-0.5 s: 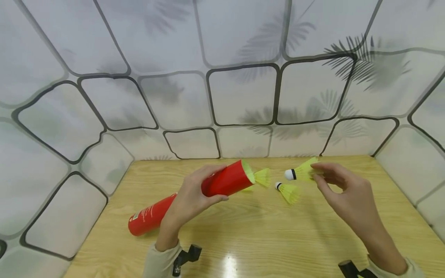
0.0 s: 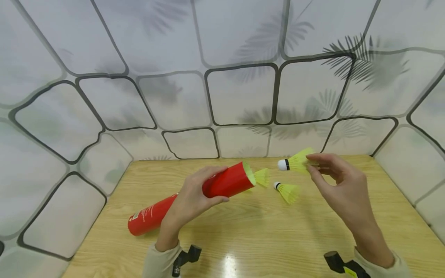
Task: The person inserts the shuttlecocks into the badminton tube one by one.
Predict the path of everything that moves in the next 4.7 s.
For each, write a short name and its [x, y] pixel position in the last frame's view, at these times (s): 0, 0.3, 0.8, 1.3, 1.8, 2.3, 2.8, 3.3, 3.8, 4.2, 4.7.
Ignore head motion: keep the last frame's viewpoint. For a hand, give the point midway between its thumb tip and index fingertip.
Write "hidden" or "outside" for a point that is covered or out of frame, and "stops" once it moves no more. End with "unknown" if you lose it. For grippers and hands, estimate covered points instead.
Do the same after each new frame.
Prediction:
yellow shuttlecock: [296, 162] [291, 161] [271, 167] [258, 173] [254, 173] [251, 171] hidden hidden hidden hidden hidden
left hand: [229, 184] [232, 186] [231, 185] [233, 186] [233, 187] [233, 187] [232, 186] [224, 182] [221, 180] stops
right hand: [307, 165] [302, 164] [283, 170] [265, 177] [257, 181] [252, 184] [255, 183] [281, 166] [290, 170] [290, 182] [286, 184]

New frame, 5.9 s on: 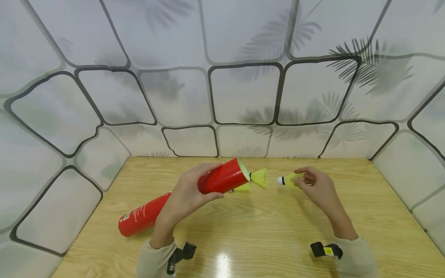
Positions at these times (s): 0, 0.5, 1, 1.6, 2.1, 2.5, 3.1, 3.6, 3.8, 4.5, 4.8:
yellow shuttlecock: [290, 181] [290, 176] [291, 171] [284, 166] [273, 167] [264, 170] [256, 172] [254, 171] [254, 170] hidden hidden
left hand: [223, 180] [224, 181] [226, 182] [228, 183] [230, 184] [230, 185] [233, 186] [233, 186] [233, 186] [230, 185] [223, 181]
right hand: [293, 176] [296, 172] [298, 168] [294, 166] [285, 168] [275, 171] [259, 178] [255, 181] [254, 182] [251, 182] [249, 170]

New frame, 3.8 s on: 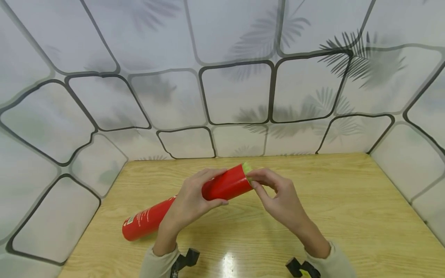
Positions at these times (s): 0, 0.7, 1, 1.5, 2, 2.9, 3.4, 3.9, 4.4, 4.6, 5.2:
red badminton tube: [188, 202] [184, 202] [179, 204] [174, 203] [174, 203] [176, 204] [176, 204] [177, 204] stops
yellow shuttlecock: [254, 178] [254, 178] [254, 178] [254, 178] [254, 177] [257, 176] [259, 173] [259, 167] [261, 161] [260, 159] [256, 160]
left hand: [228, 187] [226, 186] [219, 182] [212, 179] unknown
right hand: [249, 182] [246, 182] [244, 170] [263, 159] [259, 167] [260, 174] [263, 171] [264, 167] [266, 161] [266, 159] [263, 160]

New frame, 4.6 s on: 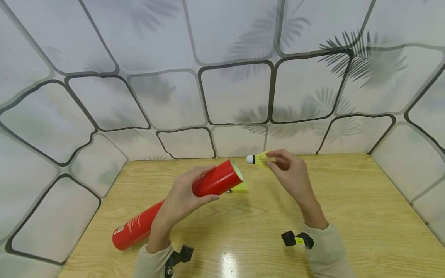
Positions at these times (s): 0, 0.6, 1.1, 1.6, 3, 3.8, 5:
yellow shuttlecock: [259, 160] [255, 161] [250, 163] [246, 166] [241, 170] hidden hidden
right hand: [266, 159] [262, 161] [257, 164] [252, 166] [242, 172] [238, 175] [244, 170]

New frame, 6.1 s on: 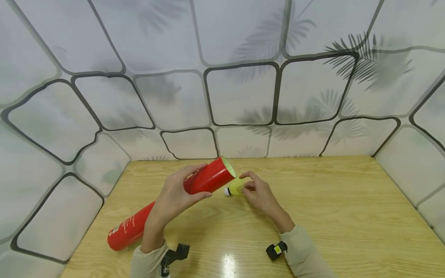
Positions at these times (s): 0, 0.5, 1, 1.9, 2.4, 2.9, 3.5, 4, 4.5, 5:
red badminton tube: [172, 203] [173, 203] [174, 204] [174, 204] [176, 204] [178, 204] [179, 204] stops
yellow shuttlecock: [236, 188] [240, 187] [245, 180] [253, 168] [253, 165] [251, 166] [246, 167] [241, 169] stops
left hand: [209, 179] [210, 180] [211, 180] [214, 181] [216, 182] [217, 182] [219, 183] stops
right hand: [241, 185] [244, 183] [249, 175] [261, 164] [262, 163] [262, 163] [258, 166] [250, 170] [245, 172] [241, 175]

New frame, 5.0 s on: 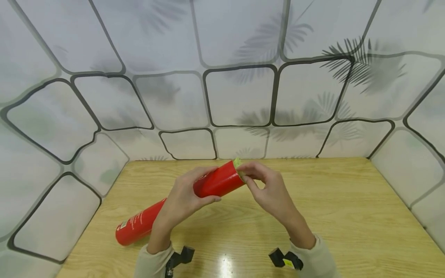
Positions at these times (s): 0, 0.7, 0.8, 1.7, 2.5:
red badminton tube: [180, 203] [180, 200] [181, 201] [187, 199] [201, 203]
left hand: [219, 183] [220, 184] [220, 184] [228, 183] [244, 198]
right hand: [239, 175] [240, 177] [240, 178] [250, 176] [276, 189]

